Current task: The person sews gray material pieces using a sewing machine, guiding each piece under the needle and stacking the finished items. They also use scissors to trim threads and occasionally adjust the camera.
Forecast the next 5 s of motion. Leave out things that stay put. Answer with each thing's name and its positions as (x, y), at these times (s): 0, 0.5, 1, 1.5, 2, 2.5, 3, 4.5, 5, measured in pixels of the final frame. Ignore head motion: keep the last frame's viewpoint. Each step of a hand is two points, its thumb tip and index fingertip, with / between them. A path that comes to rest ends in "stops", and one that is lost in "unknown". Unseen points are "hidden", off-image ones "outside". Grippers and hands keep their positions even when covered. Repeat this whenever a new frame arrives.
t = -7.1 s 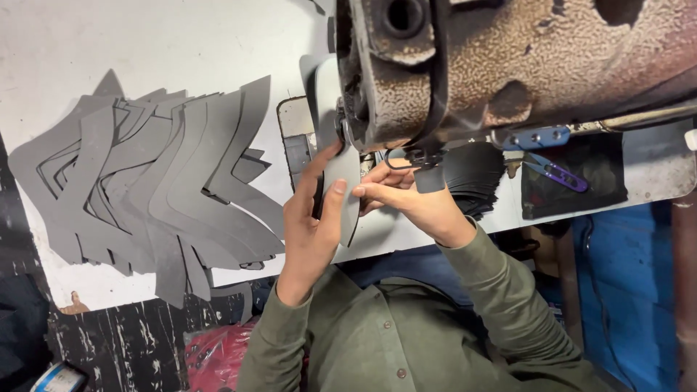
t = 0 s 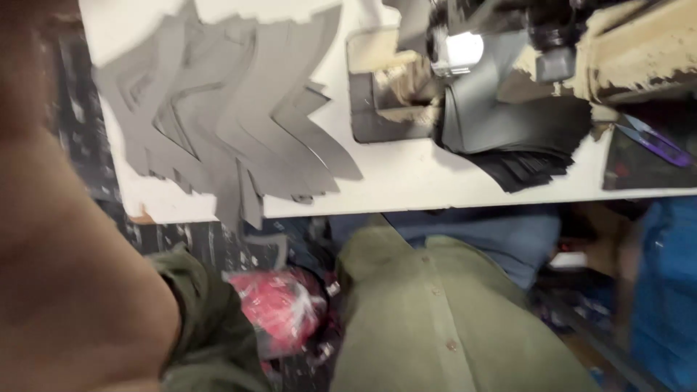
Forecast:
gray curved material piece: hidden (225, 110) (247, 112) (373, 147) (397, 197) (393, 195) (396, 167) (397, 103) (418, 111)
black leather piece: (485, 114) (477, 100) (471, 136) (338, 150) (399, 108) (411, 106) hidden (367, 58) (371, 42)

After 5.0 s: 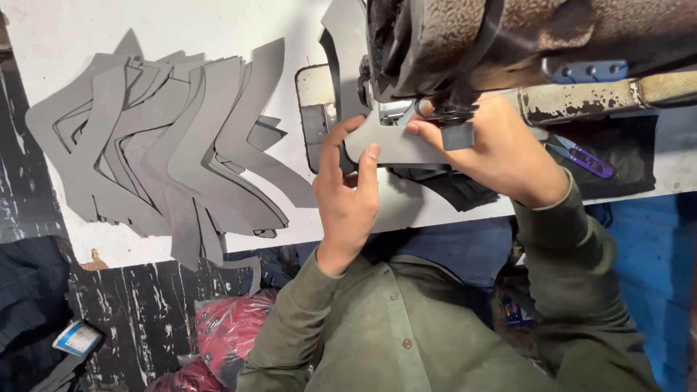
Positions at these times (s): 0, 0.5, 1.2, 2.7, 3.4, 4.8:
gray curved material piece: (381, 142) (381, 135) (368, 117) (344, 77) (309, 37) hidden
black leather piece: (331, 71) (331, 60) (331, 44) (324, 64) hidden hidden
left hand: (373, 148)/(355, 119) (352, 101)/(346, 66) (357, 121)/(351, 85) (354, 128)/(342, 137) (357, 86)/(353, 65) (318, 195)/(349, 192)
right hand: (417, 133)/(421, 121) (401, 143)/(410, 135) (385, 147)/(378, 149) (379, 143)/(367, 147) (408, 132)/(391, 134) (383, 252)/(375, 242)

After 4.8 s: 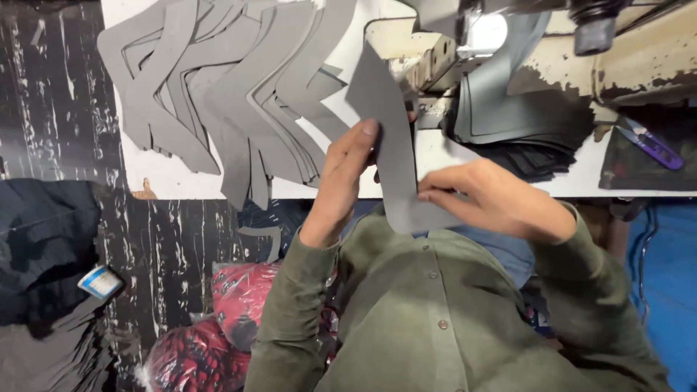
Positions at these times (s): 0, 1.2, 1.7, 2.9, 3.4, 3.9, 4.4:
gray curved material piece: (396, 163) (428, 163) (426, 135) (426, 82) (441, 99) (449, 75) (430, 75)
black leather piece: hidden (412, 214) hidden (398, 29) (402, 73) (403, 37) (405, 1)
left hand: (373, 125)/(403, 130) (421, 99)/(443, 81) (433, 92)/(440, 65) (432, 87)/(424, 44) (430, 106)/(419, 74) (423, 53)/(421, 22) (422, 56)/(421, 28)
right hand: (428, 197)/(419, 189) (447, 207)/(438, 201) (401, 191)/(399, 188) (445, 141)/(441, 139) (473, 95)/(478, 88) (475, 80)/(486, 73) (441, 111)/(431, 113)

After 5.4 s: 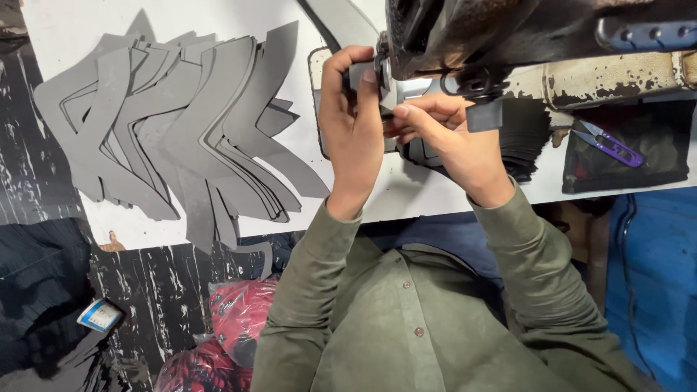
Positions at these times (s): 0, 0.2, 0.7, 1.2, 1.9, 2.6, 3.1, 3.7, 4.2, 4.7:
gray curved material piece: (354, 27) (347, 33) (352, 43) (352, 43) (352, 43) (352, 43) (352, 43) hidden hidden hidden
gray curved material piece: hidden hidden (184, 120) (345, 134) (350, 141) (380, 201) (371, 173) (371, 161) (373, 127) (391, 124)
black leather piece: hidden (430, 122) (459, 102) (355, 175) (377, 169) (360, 251) (353, 189) (346, 115) (342, 71) (343, 105)
left hand: (368, 74)/(369, 62) (362, 57)/(359, 36) (189, 131)/(162, 121) (315, 182)/(316, 173) (340, 180)/(344, 166) (375, 142)/(387, 116) (373, 119)/(373, 91) (378, 115)/(368, 77) (380, 133)/(365, 94) (378, 129)/(359, 97)
right hand: (408, 110)/(397, 112) (435, 107)/(437, 95) (476, 113)/(487, 109) (374, 178)/(373, 168) (371, 194)/(367, 186) (396, 233)/(392, 226) (365, 215)/(371, 215) (378, 201)/(375, 198) (401, 161)/(398, 156) (418, 113)/(434, 103)

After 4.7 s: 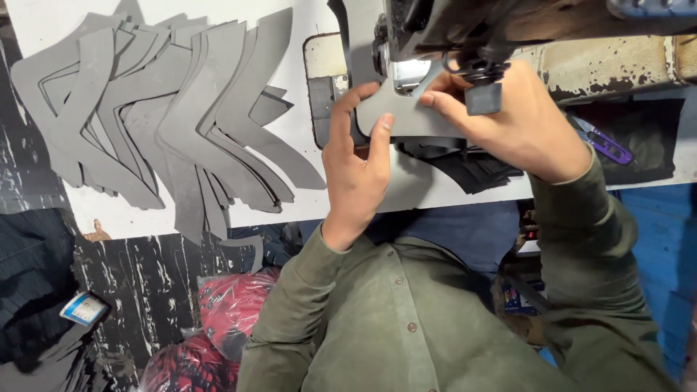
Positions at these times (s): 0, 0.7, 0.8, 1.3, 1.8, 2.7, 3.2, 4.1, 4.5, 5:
gray curved material piece: (397, 114) (384, 101) (380, 101) (367, 87) (360, 25) (371, 35) (371, 35) (371, 35) (371, 35) hidden
gray curved material piece: hidden hidden hidden hidden hidden (184, 118) (299, 193) (381, 182) (381, 154) (376, 145)
black leather piece: (351, 93) (344, 61) (343, 56) (338, 33) (335, 25) hidden hidden hidden hidden hidden
black leather piece: hidden hidden hidden hidden hidden (440, 123) (383, 153) (410, 188) (386, 149) (353, 98)
left hand: (385, 118)/(367, 85) (359, 58)/(361, 32) (359, 64)/(363, 35) (361, 102)/(354, 63) (373, 75)/(371, 55) (191, 127)/(178, 126) (273, 175)/(273, 172) (375, 127)/(383, 91) (377, 101)/(382, 74) (390, 95)/(378, 58)
right hand: (427, 103)/(443, 93) (400, 120)/(398, 119) (393, 123)/(391, 124) (389, 116)/(382, 119) (398, 100)/(390, 104) (467, 122)/(462, 122) (397, 170)/(398, 165) (393, 219)/(385, 213) (370, 202)/(372, 204) (385, 182)/(381, 180)

